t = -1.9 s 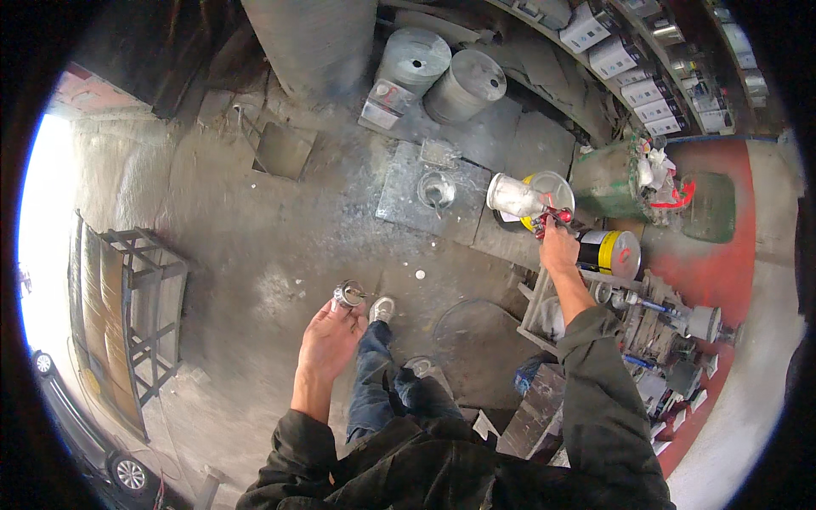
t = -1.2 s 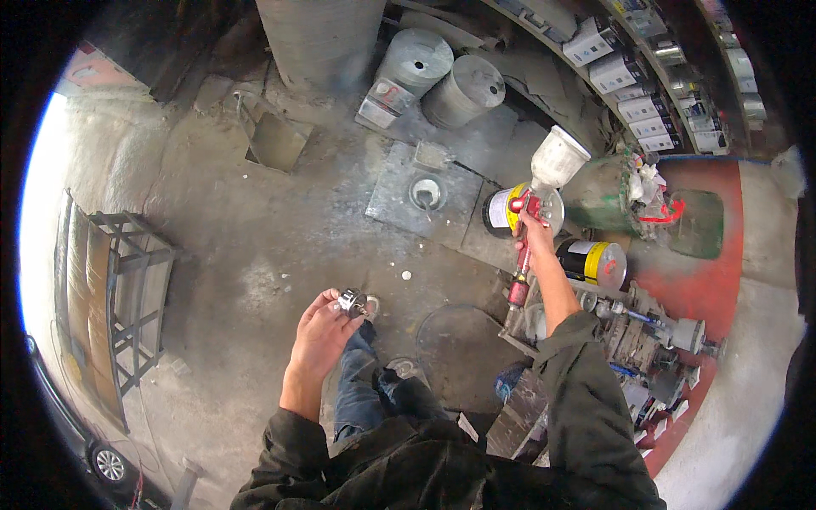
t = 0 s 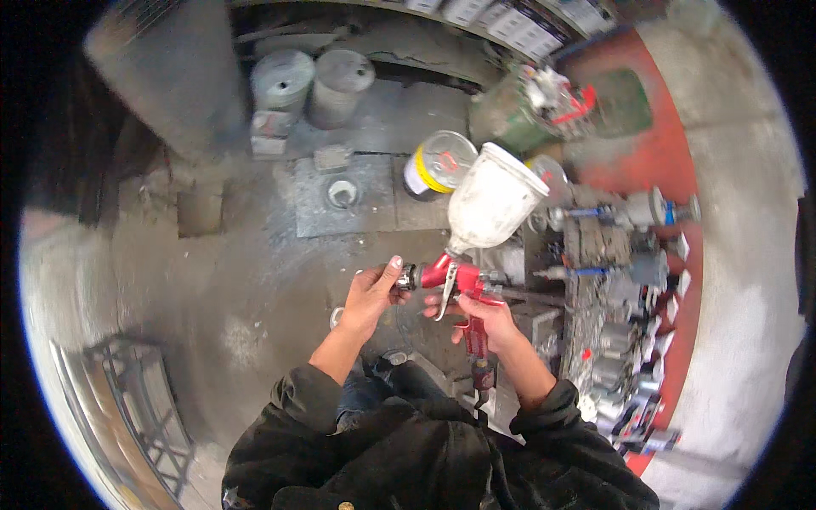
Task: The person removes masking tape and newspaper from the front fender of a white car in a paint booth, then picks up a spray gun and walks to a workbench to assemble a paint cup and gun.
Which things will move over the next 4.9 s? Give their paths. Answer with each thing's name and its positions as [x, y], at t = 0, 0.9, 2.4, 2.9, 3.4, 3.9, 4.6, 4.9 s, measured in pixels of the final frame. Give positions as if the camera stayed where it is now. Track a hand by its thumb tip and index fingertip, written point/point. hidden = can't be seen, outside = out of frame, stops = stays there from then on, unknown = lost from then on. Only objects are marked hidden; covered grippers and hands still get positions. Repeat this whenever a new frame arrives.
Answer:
red spray gun with white cup: [459, 265] [561, 399] outside outside outside outside outside outside
silver spray gun air cap: [407, 277] [536, 384] outside outside outside outside outside outside
left hand: [393, 260]/[405, 275] [545, 377]/[538, 383] outside outside outside outside outside outside
right hand: [461, 292]/[441, 279] [556, 418]/[549, 400] outside outside outside outside outside outside

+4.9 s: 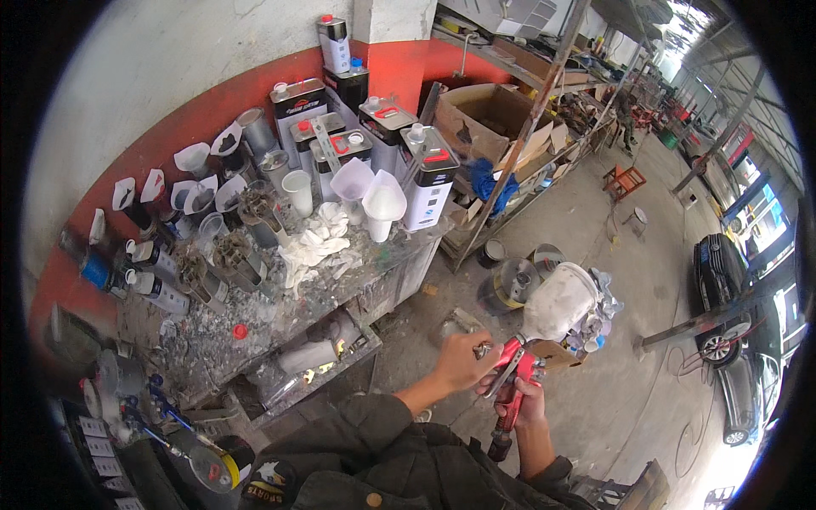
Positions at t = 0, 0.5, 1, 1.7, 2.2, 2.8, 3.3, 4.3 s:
red spray gun with white cup: [520, 349] [523, 343] [501, 351] [496, 356] [502, 345] [501, 348] [530, 343] [522, 353]
silver spray gun air cap: [485, 351] [485, 334] [474, 337] [458, 341] [459, 334] [466, 336] [492, 337] [480, 346]
left hand: [500, 350]/[490, 349] [484, 331]/[483, 345] [468, 324]/[466, 352] [466, 331]/[466, 344] [474, 328]/[473, 328] [472, 319]/[470, 332] [485, 345]/[495, 336] [488, 334]/[489, 343]
right hand: [523, 378]/[495, 366] [512, 372]/[506, 354] [487, 377]/[486, 357] [484, 376]/[470, 360] [494, 369]/[472, 355] [488, 369]/[486, 349] [522, 367]/[510, 351] [517, 376]/[508, 352]

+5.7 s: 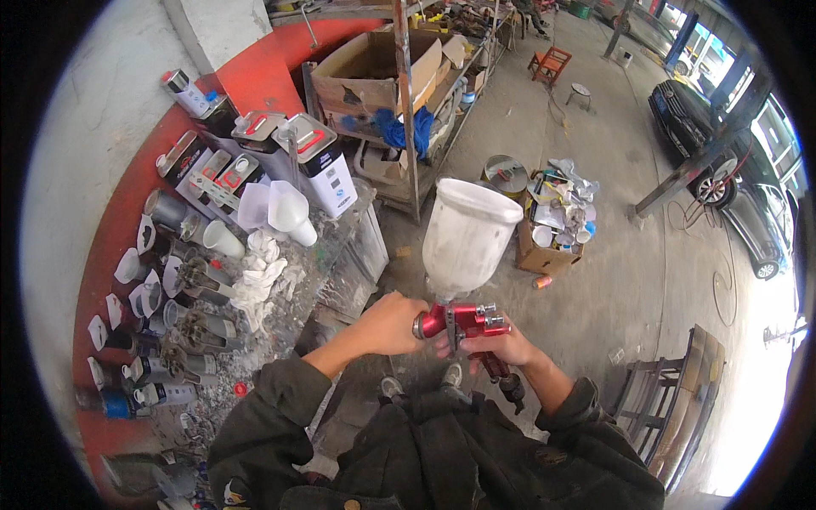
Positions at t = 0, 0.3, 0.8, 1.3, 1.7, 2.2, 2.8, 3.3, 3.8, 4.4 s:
red spray gun with white cup: [454, 311] [454, 328] [461, 318] [467, 329] [457, 328] [457, 287] [462, 287] [468, 293] [449, 357] [472, 321]
silver spray gun air cap: [420, 325] [417, 340] [426, 331] [426, 348] [421, 352] [420, 308] [421, 306] [424, 310] [424, 320] [424, 330]
left hand: [421, 339]/[424, 321] [420, 371]/[431, 359] [435, 359]/[448, 342] [443, 371]/[447, 359] [434, 381]/[429, 374] [431, 332]/[422, 287] [415, 303]/[420, 285] [418, 310]/[432, 305] [423, 383]/[442, 346] [419, 338]/[426, 325]
right hand: [463, 343]/[445, 316] [467, 359]/[449, 342] [480, 348]/[462, 328] [489, 355]/[468, 335] [484, 358]/[459, 341] [471, 324]/[449, 299] [473, 324]/[450, 298] [474, 328]/[454, 302] [475, 366]/[463, 349] [469, 360]/[463, 340]

